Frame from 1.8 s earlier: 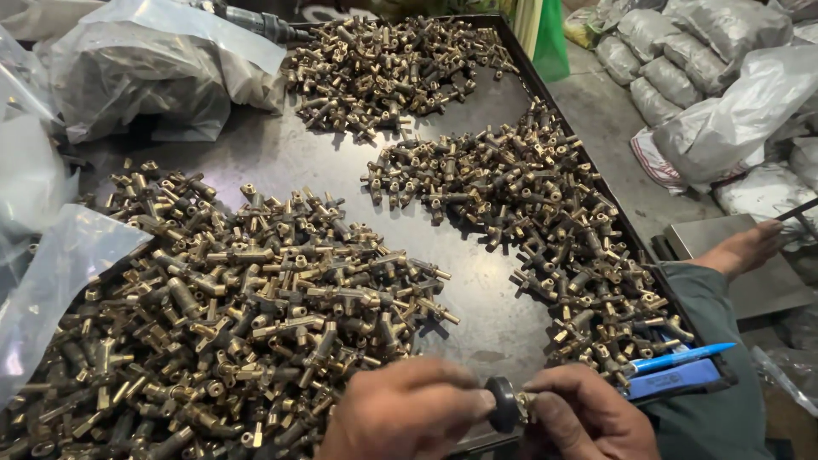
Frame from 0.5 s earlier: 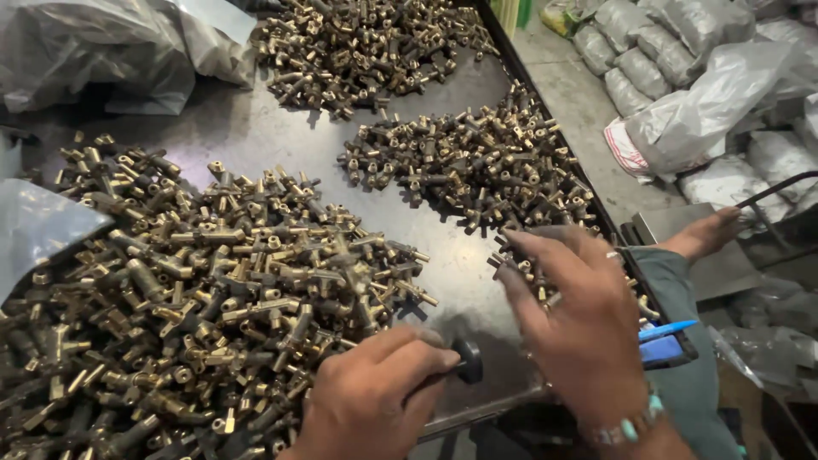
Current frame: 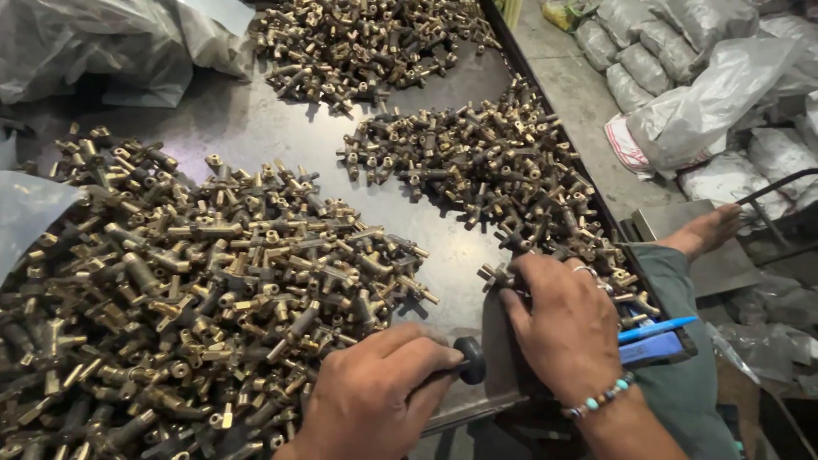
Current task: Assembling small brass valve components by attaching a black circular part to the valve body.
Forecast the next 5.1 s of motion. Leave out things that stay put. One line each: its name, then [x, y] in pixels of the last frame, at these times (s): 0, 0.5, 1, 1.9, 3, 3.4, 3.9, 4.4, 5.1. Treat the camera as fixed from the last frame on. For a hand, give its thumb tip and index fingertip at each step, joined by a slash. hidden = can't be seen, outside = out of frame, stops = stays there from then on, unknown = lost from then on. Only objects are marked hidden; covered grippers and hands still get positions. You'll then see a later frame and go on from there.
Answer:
black round knob: [468, 360] [467, 345] [472, 371] [467, 353] [482, 361] [477, 375] [488, 393] [491, 389] [476, 353]
brass valve body: [502, 275] [498, 348] [492, 366] hidden hidden hidden hidden hidden hidden
brass valve body: hidden hidden hidden [574, 302] [504, 366] [497, 374] [504, 397] [510, 389] hidden
left hand: [448, 380]/[446, 361] [447, 363]/[444, 340] [448, 382]/[454, 364] [451, 371]/[442, 354] [458, 379]/[459, 351] [452, 392]/[454, 364] [458, 399]/[467, 377] [461, 402]/[469, 377] [453, 369]/[453, 349]
right hand: [506, 295]/[523, 275] [518, 359]/[506, 340] [501, 378]/[491, 363] [563, 309]/[566, 285] [517, 388]/[514, 359] [513, 393]/[512, 366] [510, 403]/[502, 388] [524, 395]/[512, 384] [496, 329]/[510, 300]

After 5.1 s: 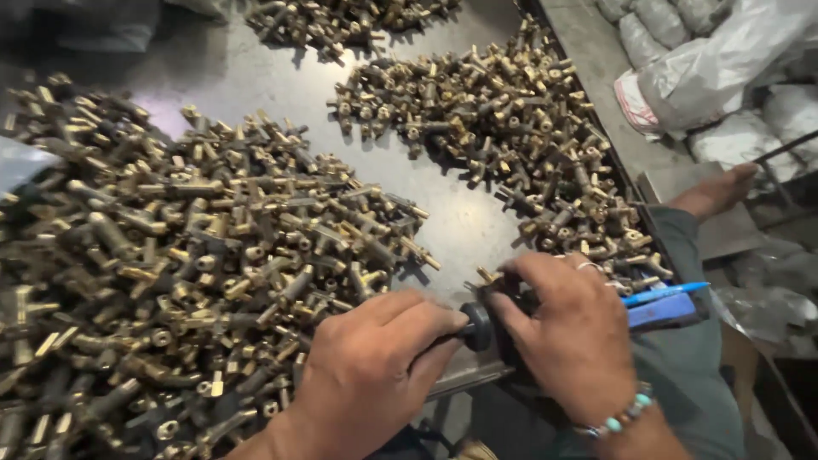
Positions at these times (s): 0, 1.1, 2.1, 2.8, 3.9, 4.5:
black round knob: [476, 327] [486, 331] [500, 363] [476, 331] [475, 332] [473, 312]
brass valve body: [500, 282] [511, 334] [517, 362] hidden hidden hidden
brass valve body: hidden hidden hidden [557, 231] [497, 330] [581, 288]
left hand: [450, 344]/[450, 323] [461, 349]/[466, 321] [470, 377]/[476, 348] [457, 349]/[455, 328] [450, 353]/[451, 322] [453, 334]/[454, 317]
right hand: [496, 302]/[512, 272] [525, 360]/[511, 325] [529, 363]/[515, 350] [564, 244]/[569, 208] [518, 321]/[502, 324] [588, 291]/[565, 304]

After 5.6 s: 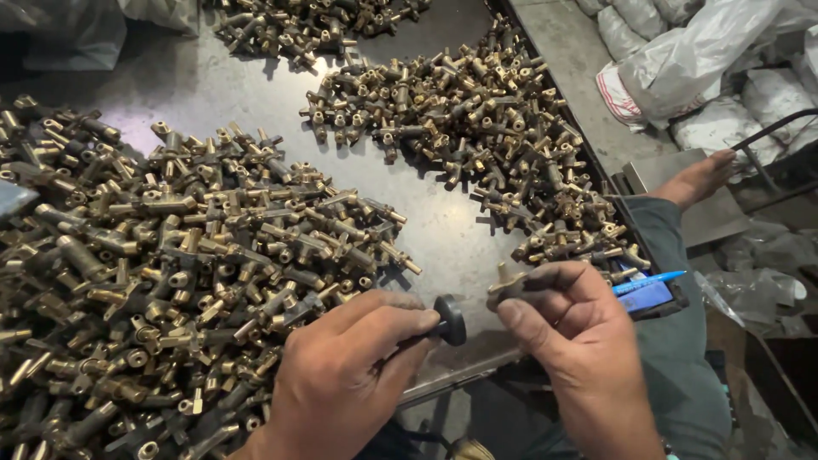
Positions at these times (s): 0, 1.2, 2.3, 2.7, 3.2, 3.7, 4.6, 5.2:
black round knob: [449, 321] [446, 316] [467, 344] [434, 302] [449, 325] [441, 316] [490, 316] [499, 320]
brass valve body: [514, 289] [486, 314] [487, 345] [428, 258] hidden hidden hidden hidden
brass valve body: hidden hidden hidden hidden [521, 227] [514, 294] [510, 319] [512, 320]
left hand: [428, 342]/[424, 316] [428, 338]/[424, 311] [435, 362]/[442, 338] [412, 324]/[407, 299] [433, 338]/[435, 314] [433, 347]/[443, 311] [464, 327]/[473, 299] [469, 332]/[481, 304]
right hand: [514, 305]/[523, 283] [502, 304]/[486, 298] [499, 350]/[485, 349] [484, 309]/[473, 267] [519, 244]/[522, 226] [529, 303]/[531, 278] [531, 335]/[527, 315] [524, 339]/[523, 315]

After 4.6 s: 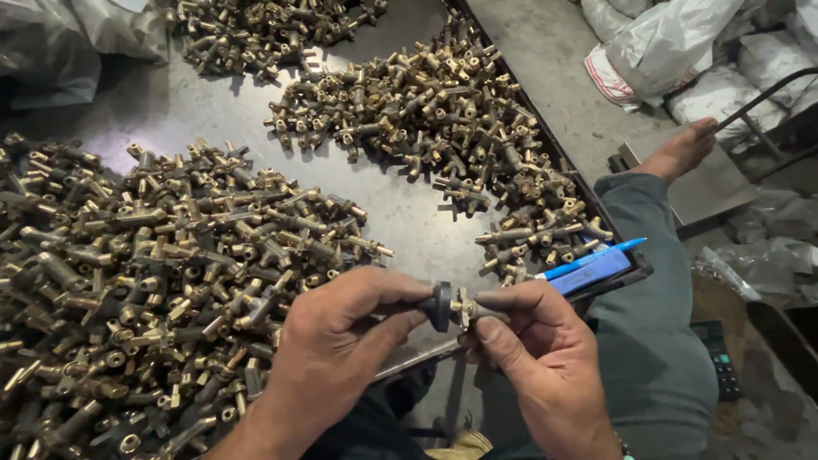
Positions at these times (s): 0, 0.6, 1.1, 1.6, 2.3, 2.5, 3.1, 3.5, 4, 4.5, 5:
black round knob: [441, 307] [448, 310] [448, 322] [425, 298] [420, 288] [424, 289] [441, 316] [430, 293] [421, 290] [445, 308] [450, 321]
brass valve body: hidden hidden hidden hidden [477, 251] [469, 290] [474, 316] [314, 250] hidden hidden hidden
brass valve body: hidden hidden hidden hidden hidden hidden hidden hidden [487, 231] [475, 308] [479, 323]
left hand: [417, 320]/[422, 291] [422, 324]/[428, 296] [421, 337]/[426, 312] [406, 315]/[402, 297] [403, 308]/[398, 284] [408, 309]/[404, 283] [423, 333]/[417, 307] [407, 318]/[404, 298] [404, 312]/[399, 289] [421, 326]/[420, 296] [423, 337]/[426, 311]
right hand: [493, 324]/[490, 305] [487, 328]/[485, 305] [495, 328]/[484, 316] [483, 222]/[480, 176] [491, 269]/[487, 256] [487, 298]/[473, 288] [482, 316]/[470, 321] [447, 226]/[437, 165] [485, 256]/[485, 232] [480, 325]/[467, 296] [494, 330]/[483, 325]

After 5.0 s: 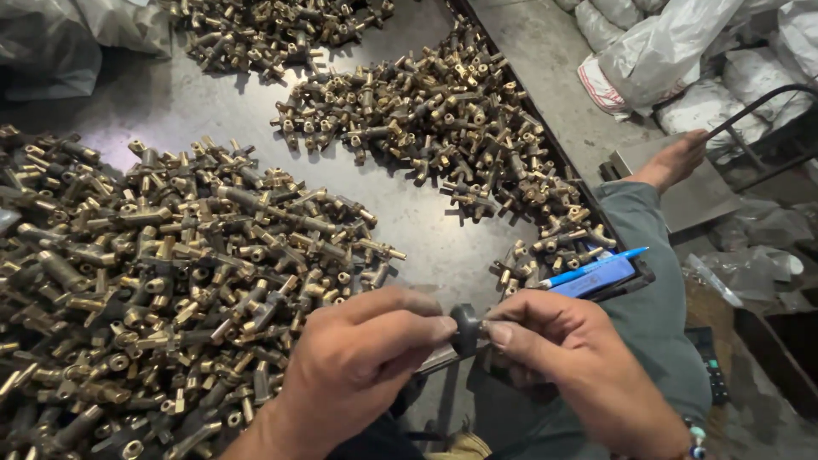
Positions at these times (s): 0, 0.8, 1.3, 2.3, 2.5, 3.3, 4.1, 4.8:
black round knob: [464, 330] [441, 302] [440, 299] [443, 302] [449, 308] [427, 292] [428, 299] [442, 281]
brass valve body: hidden [497, 231] [486, 282] [481, 304] [479, 307] [508, 282] hidden hidden
left hand: [437, 346]/[441, 320] [426, 321]/[424, 302] [418, 321]/[419, 296] [423, 322]/[422, 296] [431, 330]/[428, 302] [410, 315]/[406, 294] [419, 312]/[415, 299] [430, 300]/[426, 281]
right hand: [502, 337]/[490, 332] [509, 247]/[508, 233] [514, 280]/[510, 263] [519, 297]/[497, 292] [503, 308]/[483, 298] [515, 287]/[496, 302] unknown

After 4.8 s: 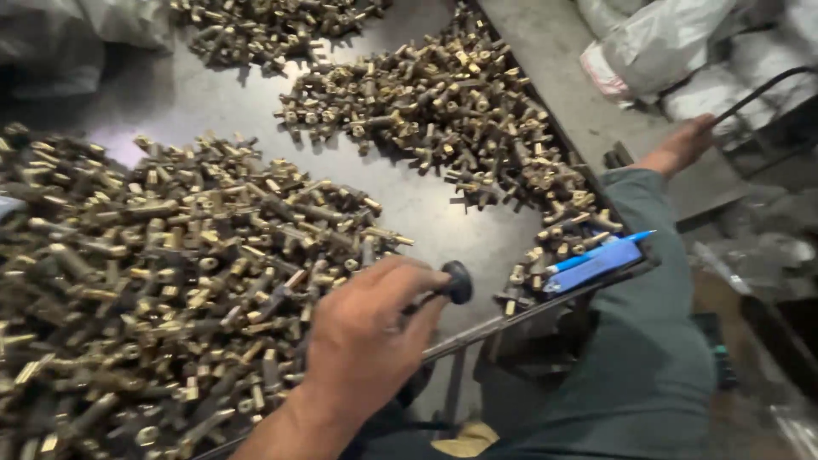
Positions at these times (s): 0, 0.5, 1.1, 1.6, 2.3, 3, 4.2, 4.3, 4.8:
black round knob: [456, 282] [447, 288] [454, 279] [454, 260] [440, 248] [450, 270] [457, 253] [457, 255] [450, 247]
brass valve body: hidden [478, 280] [482, 267] [473, 260] [418, 175] hidden hidden hidden hidden
brass valve body: hidden hidden hidden hidden hidden [469, 227] [496, 215] [500, 230] [485, 236]
left hand: [444, 302]/[440, 283] [432, 307]/[431, 286] [435, 295]/[431, 275] [430, 269]/[432, 249] [424, 263]/[420, 247] [437, 290]/[430, 269] [438, 273]/[431, 249] [439, 275]/[431, 251] [434, 262]/[427, 239]
right hand: [549, 316]/[541, 262] [488, 285]/[485, 266] [502, 258]/[476, 267] [475, 257]/[458, 254] [493, 162]/[471, 139] [461, 235]/[460, 203] [505, 218]/[498, 224] [510, 225]/[503, 223] [497, 242]/[486, 222]

